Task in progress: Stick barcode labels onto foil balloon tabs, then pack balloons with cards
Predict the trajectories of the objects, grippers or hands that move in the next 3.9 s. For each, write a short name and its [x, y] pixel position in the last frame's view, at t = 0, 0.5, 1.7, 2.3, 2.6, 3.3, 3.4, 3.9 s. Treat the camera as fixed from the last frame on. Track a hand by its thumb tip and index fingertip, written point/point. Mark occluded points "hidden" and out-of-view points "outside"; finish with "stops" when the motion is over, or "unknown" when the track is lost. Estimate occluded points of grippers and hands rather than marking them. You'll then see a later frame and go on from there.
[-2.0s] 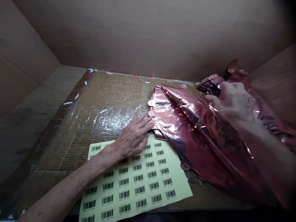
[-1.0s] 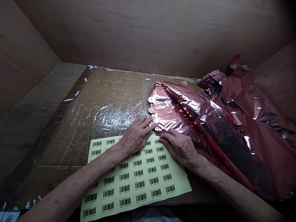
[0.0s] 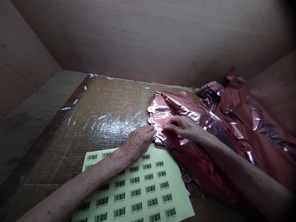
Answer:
yellow barcode label sheet: [132, 188] [132, 188] [132, 188] [133, 189] [133, 189] [134, 189] [133, 188] [130, 177]
rose gold foil balloon: [194, 141] [194, 141] [226, 148] [235, 144] stops
left hand: [155, 136]/[157, 136] [150, 136]/[157, 135] [145, 141]/[150, 132] [143, 146]/[148, 135] [143, 146]/[147, 134] [144, 145]/[148, 136] [145, 144]/[148, 136] [144, 135]/[147, 128]
right hand: [165, 125]/[169, 130] [164, 125]/[164, 124] [208, 102]/[205, 107] [152, 153]/[151, 155] [151, 153]/[152, 156] [153, 152]/[154, 157] [154, 149]/[156, 155] [166, 125]/[169, 130]

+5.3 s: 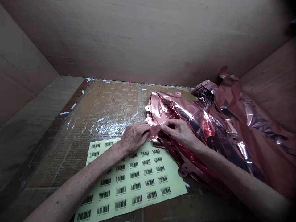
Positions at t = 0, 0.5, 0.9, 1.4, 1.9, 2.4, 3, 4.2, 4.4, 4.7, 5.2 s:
rose gold foil balloon: [194, 141] [219, 139] [229, 140] [229, 140] [229, 140] [229, 140] [229, 140] [229, 140] hidden hidden hidden
rose gold foil balloon: hidden [188, 138] [188, 138] [188, 138] [188, 138] [188, 138] [188, 138] [194, 142] [213, 142] [221, 135] [221, 135]
left hand: [153, 132]/[155, 132] [155, 141]/[157, 129] [157, 152]/[155, 132] [155, 154]/[154, 134] [146, 145]/[153, 135] [147, 145]/[154, 135] [150, 135]/[154, 136] [151, 133]/[154, 132] [149, 136]/[152, 136] [146, 138]/[152, 134] [146, 139]/[152, 134]
right hand: [161, 126]/[164, 132] [188, 118]/[185, 120] [165, 156]/[160, 152] [160, 151]/[158, 151] [163, 148]/[163, 150] [161, 150]/[162, 153] [162, 125]/[165, 129] [161, 125]/[164, 131] [187, 104]/[191, 110] [167, 136]/[164, 137] [150, 153]/[150, 153]

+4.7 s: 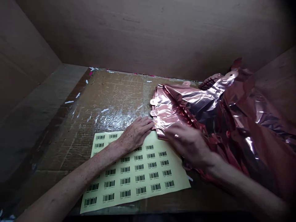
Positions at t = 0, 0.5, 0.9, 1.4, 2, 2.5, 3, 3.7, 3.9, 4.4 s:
yellow barcode label sheet: [134, 170] [135, 168] [135, 167] [134, 169] [134, 169] [134, 169] [134, 169] [134, 159] [134, 159] [133, 161]
rose gold foil balloon: [187, 126] [187, 126] [187, 126] [187, 126] [187, 126] [196, 130] [206, 133] [236, 134] stops
left hand: [152, 130]/[157, 126] [151, 131]/[157, 125] [151, 131]/[157, 125] [155, 129]/[157, 127] [155, 126]/[160, 126] [154, 124]/[157, 126] [159, 127]/[159, 125] [151, 137]/[144, 122] [150, 137]/[145, 121] [149, 141]/[145, 124]
right hand: [173, 128]/[170, 129] [154, 144]/[154, 145] [153, 145]/[156, 146] [165, 121]/[169, 123] [162, 119]/[165, 120] [165, 128]/[160, 128] [185, 108]/[186, 115] [170, 145]/[167, 145] [169, 145]/[163, 141] [166, 145]/[163, 145]

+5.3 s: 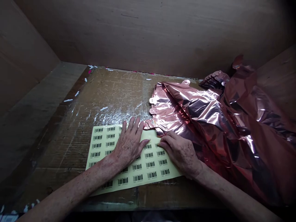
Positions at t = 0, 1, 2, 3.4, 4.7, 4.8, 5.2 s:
rose gold foil balloon: [190, 128] [190, 128] [201, 134] [233, 132] stops
left hand: [148, 139]/[143, 123] [154, 126]/[158, 126] [161, 122]/[161, 122] [146, 137]/[149, 125] [146, 137]/[148, 125] [147, 138]/[149, 125] [157, 128]/[159, 124]
right hand: [159, 141]/[161, 142] [161, 116]/[168, 120] [163, 122]/[162, 125] [156, 143]/[153, 143] [159, 135]/[161, 140] unknown

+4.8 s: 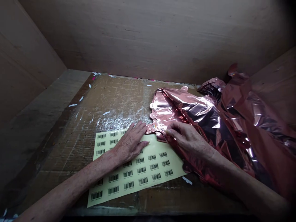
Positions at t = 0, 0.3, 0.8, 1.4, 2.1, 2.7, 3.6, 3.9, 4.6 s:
yellow barcode label sheet: [133, 164] [133, 163] [133, 163] [133, 163] [133, 165] [130, 154] stops
rose gold foil balloon: [191, 134] [191, 134] [191, 134] [197, 136] [216, 137] [234, 138] stops
left hand: [148, 141]/[150, 128] [158, 131]/[159, 128] [153, 130]/[160, 126] [156, 127]/[159, 128] [156, 141]/[156, 129] [150, 144]/[149, 123] [150, 146]/[149, 124] [150, 145]/[149, 125] [160, 135]/[159, 128]

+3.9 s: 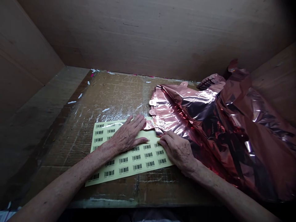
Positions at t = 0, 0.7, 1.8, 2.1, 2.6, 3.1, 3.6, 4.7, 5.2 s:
rose gold foil balloon: [190, 129] [190, 129] [192, 130] [197, 132] [228, 129] stops
left hand: [148, 141]/[147, 121] [159, 131]/[158, 124] [152, 124]/[156, 126] [158, 125]/[157, 126] [150, 140]/[151, 125] [146, 131]/[151, 124] [146, 131]/[151, 126] [153, 126]/[157, 127] [148, 127]/[157, 126]
right hand: [160, 139]/[161, 141] [167, 115]/[170, 119] [163, 128]/[160, 127] [163, 120]/[167, 126] [190, 114]/[187, 111] [155, 143]/[153, 144] [151, 142]/[154, 144] [162, 114]/[164, 120] [162, 121]/[161, 119]

